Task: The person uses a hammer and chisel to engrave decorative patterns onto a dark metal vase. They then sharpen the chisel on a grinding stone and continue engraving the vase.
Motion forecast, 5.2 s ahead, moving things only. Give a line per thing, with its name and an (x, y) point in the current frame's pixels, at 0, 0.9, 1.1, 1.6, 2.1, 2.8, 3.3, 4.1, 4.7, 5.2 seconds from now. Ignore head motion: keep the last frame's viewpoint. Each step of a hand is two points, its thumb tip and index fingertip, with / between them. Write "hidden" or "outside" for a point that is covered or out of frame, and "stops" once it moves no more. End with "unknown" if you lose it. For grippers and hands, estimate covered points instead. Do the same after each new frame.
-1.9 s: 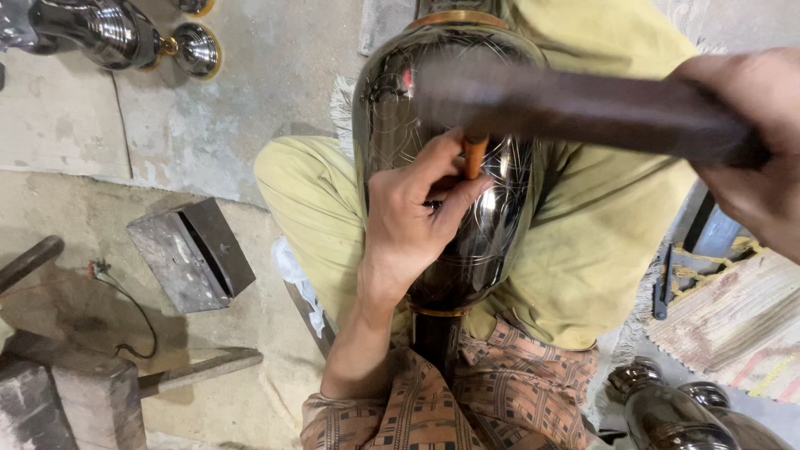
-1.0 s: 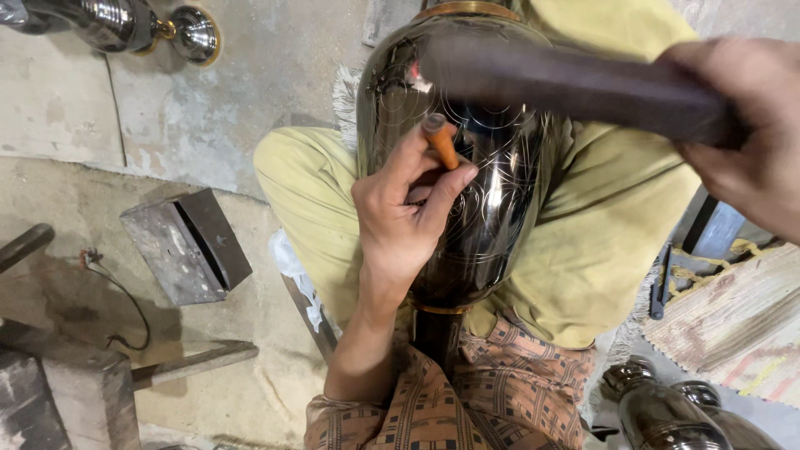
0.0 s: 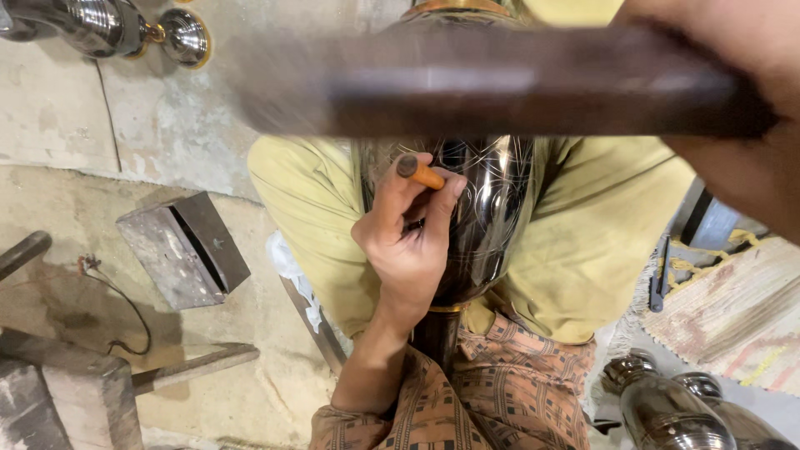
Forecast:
dark wooden mallet stick: (500, 85) (491, 181) (448, 205) (586, 111) (673, 68) (581, 104) (526, 123) (543, 110) (596, 82) (634, 185)
orange-handled chisel: (426, 176) hidden hidden (452, 150) (452, 140) (467, 151) (444, 175) (434, 176) (482, 156) (542, 181)
left hand: (456, 180)/(421, 144) (457, 202)/(434, 193) (456, 206)/(435, 192) (474, 173)/(458, 119) (471, 169)/(453, 105) (479, 176)/(467, 118) (471, 183)/(453, 162) (465, 182)/(428, 148) (491, 181)/(486, 139) (526, 213)/(565, 169)
right hand: (646, 107)/(624, 62) (649, 158)/(592, 113) (639, 172)/(577, 103) (667, 147)/(668, 96) (660, 145)/(694, 70) (675, 138)/(654, 69) (653, 129)/(613, 63) (649, 119)/(613, 58) (655, 159)/(659, 85) (654, 234)/(685, 201)

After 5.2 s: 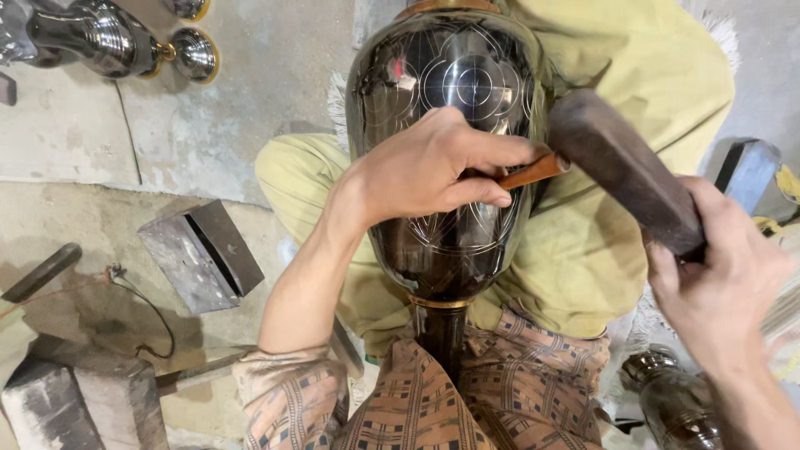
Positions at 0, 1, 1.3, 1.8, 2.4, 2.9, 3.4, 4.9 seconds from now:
dark wooden mallet stick: (629, 172) (628, 199) (635, 180) (620, 139) (671, 32) (552, 43) (538, 81) (636, 89)
orange-handled chisel: (529, 174) (539, 174) (529, 167) (438, 125) (445, 128) (439, 137) (424, 149) (478, 147)
left hand: (515, 206)/(551, 160) (513, 206)/(555, 161) (517, 207)/(545, 149) (461, 150)/(444, 106) (464, 153)/(441, 90) (460, 157)/(437, 104) (447, 158)/(424, 132) (488, 177)/(483, 134)
right hand: (653, 222)/(681, 187) (633, 242)/(650, 218) (648, 237)/(671, 208) (652, 202)/(666, 139) (669, 112)/(643, 50) (662, 94)/(630, 42) (655, 105)/(609, 45) (702, 155)/(674, 100)

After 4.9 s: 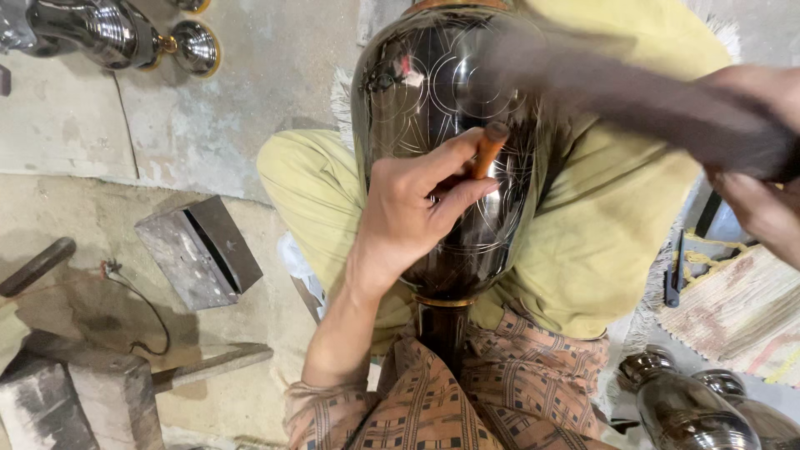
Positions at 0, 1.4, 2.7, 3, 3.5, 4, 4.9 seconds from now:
dark wooden mallet stick: (644, 100) (616, 150) (556, 123) (500, 144) (487, 162) (564, 121) (530, 104)
orange-handled chisel: (488, 154) (512, 166) (451, 170) (428, 193) (435, 200) (470, 159) (422, 186)
left hand: (497, 184)/(493, 141) (506, 199)/(510, 167) (468, 186)/(454, 156) (454, 194)/(441, 188) (458, 198)/(442, 187) (472, 195)/(475, 132) (446, 197)/(430, 175)
right hand: (707, 167)/(681, 113) (668, 208)/(675, 163) (698, 153)/(640, 87) (639, 123)/(565, 77) (625, 145)/(574, 104) (665, 164)/(635, 109) (673, 144)/(627, 71)

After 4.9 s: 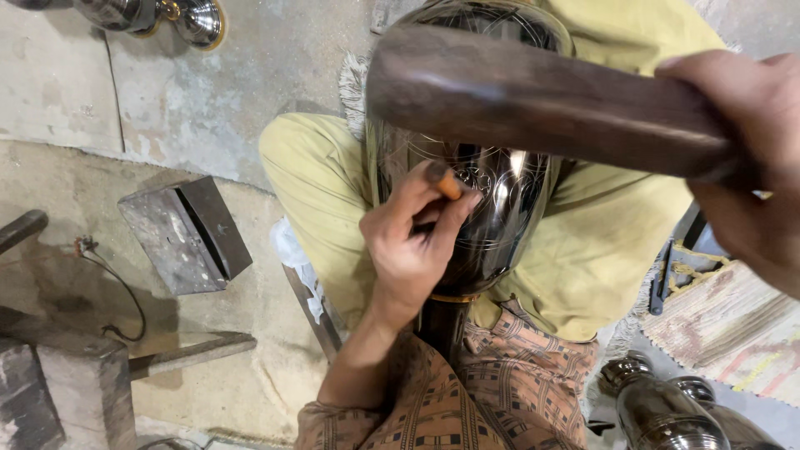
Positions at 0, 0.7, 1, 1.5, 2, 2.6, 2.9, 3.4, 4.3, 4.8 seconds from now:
dark wooden mallet stick: (562, 110) (516, 151) (475, 189) (536, 146) (607, 153) (649, 158) (594, 146) (614, 141) (727, 106) (686, 98)
orange-handled chisel: (446, 185) (423, 206) (439, 200) (466, 190) (522, 182) (510, 150) (516, 155) (522, 164) (497, 162) (499, 168)
left hand: (470, 197)/(455, 174) (457, 203)/(433, 194) (453, 204)/(442, 200) (483, 196)/(471, 180) (517, 211)/(522, 197) (521, 182)/(529, 116) (514, 193)/(519, 135) (511, 198)/(525, 152) (494, 196)/(508, 142) (492, 199)/(504, 161)
right hand: (700, 159)/(669, 84) (657, 151)/(602, 93) (625, 173)/(575, 123) (671, 153)/(610, 90) (679, 214)/(680, 158) (646, 217)/(688, 177) (655, 199)/(655, 154) (664, 211)/(675, 159) (671, 191)/(689, 163) (715, 173)/(704, 127)

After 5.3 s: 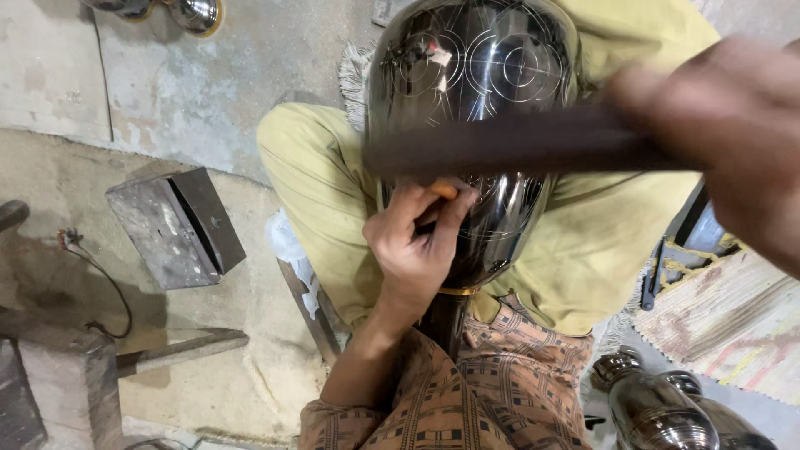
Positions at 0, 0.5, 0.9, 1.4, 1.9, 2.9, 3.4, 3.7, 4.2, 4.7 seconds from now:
dark wooden mallet stick: (531, 141) (537, 124) (478, 135) (609, 111) (630, 180) (616, 149) (608, 145) (652, 122) (615, 158) (597, 163)
orange-handled chisel: (444, 190) (423, 197) (437, 189) (502, 165) (539, 193) (521, 165) (505, 169) (505, 161) (521, 177) (520, 184)
left hand: (467, 193)/(453, 192) (458, 192)/(429, 183) (466, 190)/(447, 181) (499, 195)/(495, 179) (523, 220)/(557, 188) (518, 193)/(538, 163) (502, 198)/(518, 158) (499, 194)/(515, 150) (518, 205)/(539, 176) (508, 214)/(528, 188)
right hand: (670, 114)/(621, 85) (683, 119)/(609, 74) (634, 121)/(577, 78) (691, 170)/(681, 109) (649, 218)/(683, 199) (661, 202)/(681, 163) (652, 199)/(660, 153) (650, 195)/(680, 147) (660, 205)/(670, 180) (652, 209)/(654, 172)

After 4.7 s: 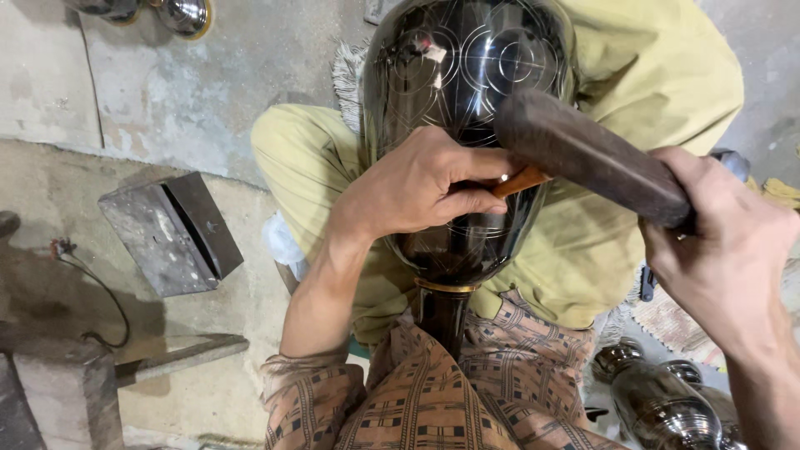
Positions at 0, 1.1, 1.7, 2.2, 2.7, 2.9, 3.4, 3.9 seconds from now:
dark wooden mallet stick: (596, 160) (596, 183) (706, 174) hidden hidden hidden hidden hidden
orange-handled chisel: (518, 183) (502, 191) (336, 160) (398, 149) (381, 195) (409, 237) (560, 269) (580, 279)
large dark engraved metal vase: (465, 132) (465, 132) (465, 132) (465, 132) (483, 139) (485, 131) (476, 103) (477, 103)
left hand: (507, 214)/(526, 187) (496, 211)/(503, 199) (356, 164)/(359, 158) (408, 146)/(421, 145) (392, 189)/(393, 189) (422, 239)/(417, 204) (457, 276)/(433, 245) (462, 317)/(469, 274)
right hand: (653, 207)/(655, 168) (656, 222)/(654, 186) (669, 218)/(708, 194) (714, 207)/(734, 193) (564, 203)/(577, 168) (550, 227)/(557, 185) (598, 232)/(571, 238) (593, 272)/(600, 229)

